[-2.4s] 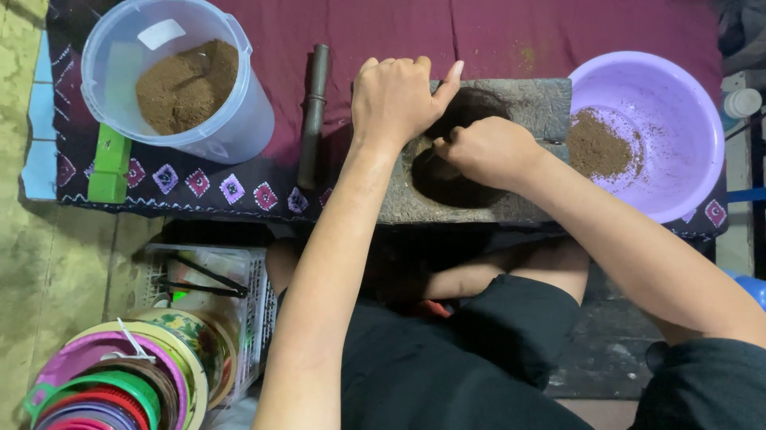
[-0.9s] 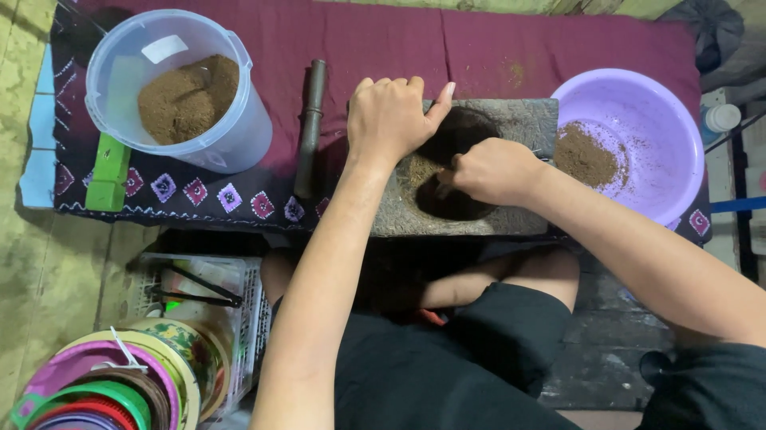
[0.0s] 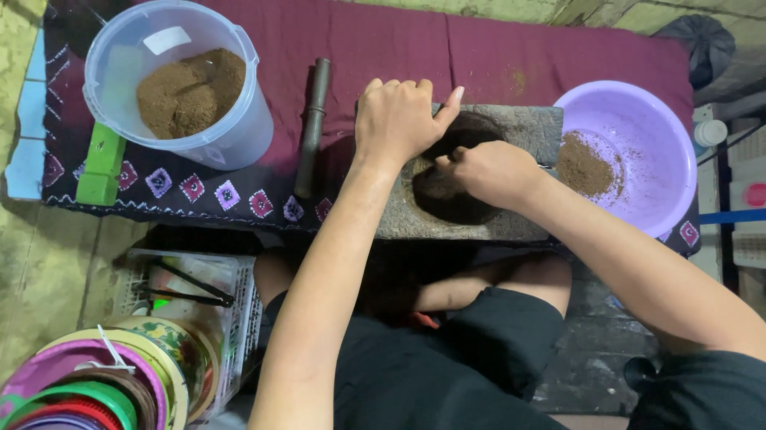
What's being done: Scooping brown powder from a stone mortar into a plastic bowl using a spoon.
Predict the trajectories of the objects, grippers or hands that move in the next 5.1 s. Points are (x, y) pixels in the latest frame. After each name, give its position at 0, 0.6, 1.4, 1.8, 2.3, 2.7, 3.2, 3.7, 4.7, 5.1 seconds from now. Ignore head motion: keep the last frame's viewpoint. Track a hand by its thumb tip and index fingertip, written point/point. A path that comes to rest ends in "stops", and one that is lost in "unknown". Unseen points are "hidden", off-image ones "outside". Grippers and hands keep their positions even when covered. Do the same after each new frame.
metal spoon: (485, 170) (484, 173) (482, 177) (467, 180) (464, 190) (450, 197) (460, 177) (647, 144) (514, 165) (511, 181)
right hand: (465, 171)/(452, 166) (476, 182)/(447, 176) (473, 189)/(456, 190) (471, 175)/(462, 172) (480, 184)/(482, 190) (456, 206)/(455, 209) (460, 183)/(457, 178) (639, 150)/(645, 156) (533, 176)/(519, 161) (528, 192)/(530, 165)

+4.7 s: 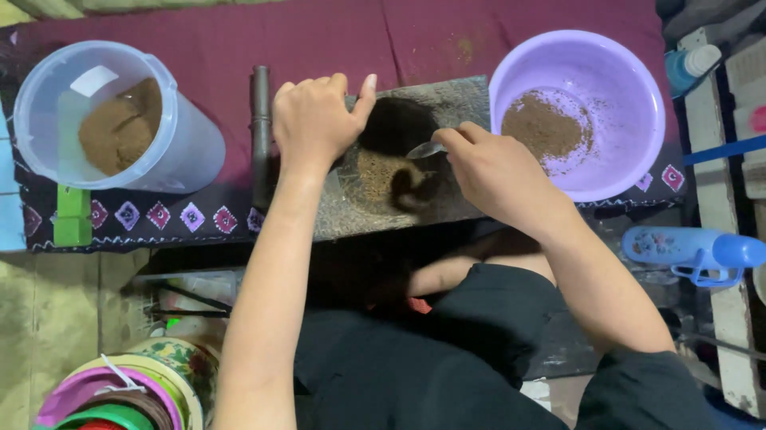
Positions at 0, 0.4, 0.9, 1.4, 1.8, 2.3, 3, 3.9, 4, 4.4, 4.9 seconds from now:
metal spoon: (438, 147) (439, 163) (412, 166) (411, 139) (405, 148) (401, 155) (421, 186) (418, 182) (400, 168) (400, 174) (394, 164)
right hand: (459, 154)/(443, 142) (458, 172)/(453, 144) (425, 164)/(430, 166) (413, 129)/(403, 117) (390, 141)/(384, 132) (404, 168)/(393, 150) (403, 187)/(395, 178) (407, 186)/(399, 182) (402, 178)/(393, 170) (413, 183)/(408, 177) (409, 172)/(403, 165)

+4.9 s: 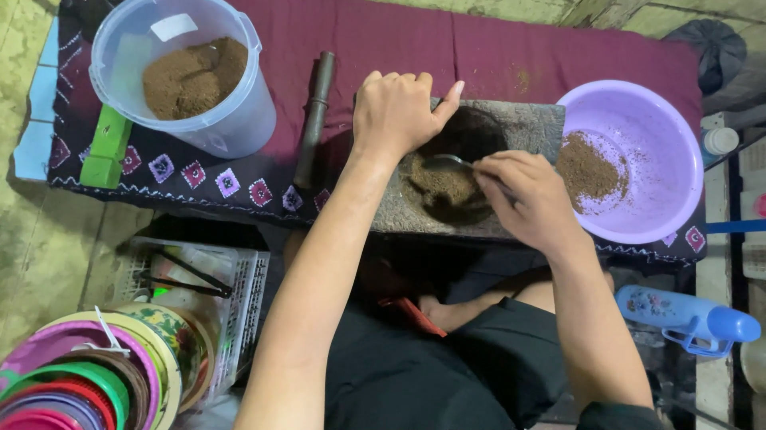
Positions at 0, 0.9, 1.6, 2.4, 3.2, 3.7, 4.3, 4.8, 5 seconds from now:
metal spoon: (468, 166) (473, 173) (477, 182) (465, 143) (451, 180) (469, 186) (467, 196) (504, 173) (594, 145)
right hand: (481, 177)/(476, 169) (487, 184)/(480, 180) (490, 191)/(483, 186) (512, 167)/(497, 151) (502, 176)/(453, 166) (510, 189)/(470, 173) (517, 187)/(475, 190) (539, 174)/(517, 174) (644, 159)/(603, 145)

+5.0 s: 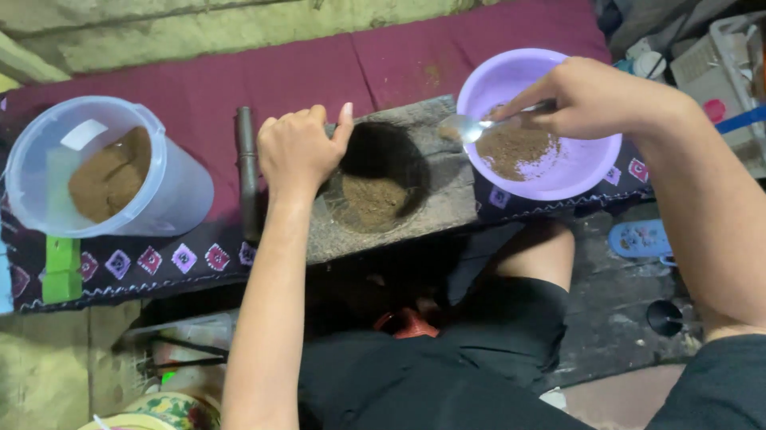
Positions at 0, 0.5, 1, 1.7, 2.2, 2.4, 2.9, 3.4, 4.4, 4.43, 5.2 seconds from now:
metal spoon: (486, 124) (580, 114) (389, 148) (400, 178) (390, 208) (389, 205) (398, 150) (402, 195) (389, 181) (389, 181) (388, 213)
left hand: (346, 106)/(317, 140) (346, 108)/(315, 142) (348, 109)/(317, 130) (347, 121)/(319, 132) (352, 120)/(321, 134) (351, 118)/(321, 135) (360, 129)/(319, 132) (354, 124)/(317, 129) (357, 129)/(319, 136) stops
right hand: (531, 124)/(495, 121) (625, 139)/(601, 111) (432, 170)/(418, 155) (431, 184)/(419, 177) (398, 208)/(393, 200) (397, 207)/(393, 198) (412, 163)/(404, 153) (404, 207)/(406, 197) (410, 199)/(407, 193) (410, 198)/(407, 194) (412, 208)/(418, 221)

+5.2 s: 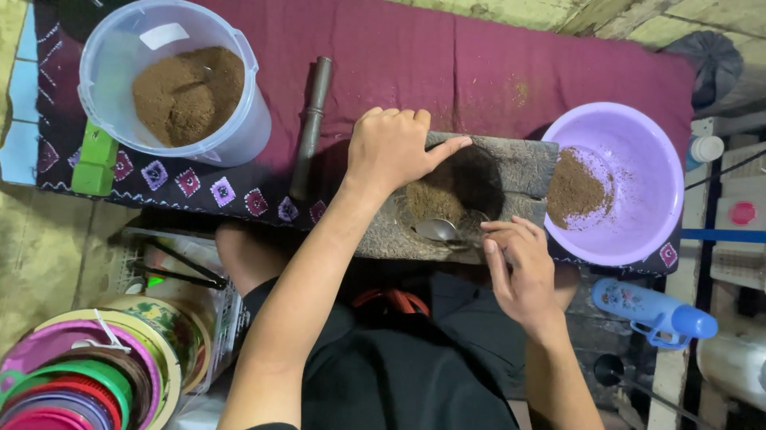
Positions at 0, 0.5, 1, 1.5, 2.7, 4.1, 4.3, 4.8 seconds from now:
metal spoon: (460, 235) (464, 197) (455, 195) (473, 192) (452, 220) (625, 199) (640, 204) (665, 204)
right hand: (487, 241)/(485, 253) (485, 218)/(482, 213) (486, 213)/(470, 201) (515, 219)/(495, 201) (489, 238)/(481, 236) (657, 218)/(644, 225) (657, 224)/(654, 233) (680, 236)/(680, 237)

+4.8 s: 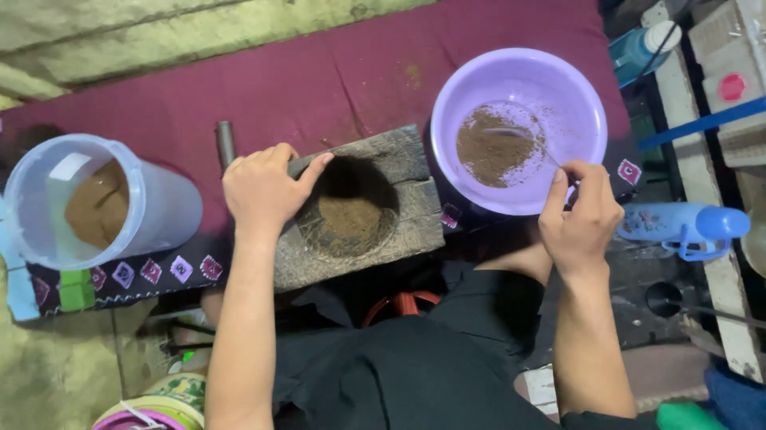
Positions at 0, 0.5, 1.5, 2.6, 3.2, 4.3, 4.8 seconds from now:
metal spoon: (536, 143) (368, 200) (348, 192) (351, 199) (356, 213) (354, 215) (350, 211)
left hand: (330, 160)/(291, 167) (322, 160)/(281, 168) (321, 149)/(281, 156) stops
right hand: (562, 169)/(562, 171) (369, 198)/(370, 203) (345, 186)/(342, 182) (364, 191)/(356, 205) (337, 199)/(333, 197) (348, 204)/(337, 210) (352, 210)/(322, 217)

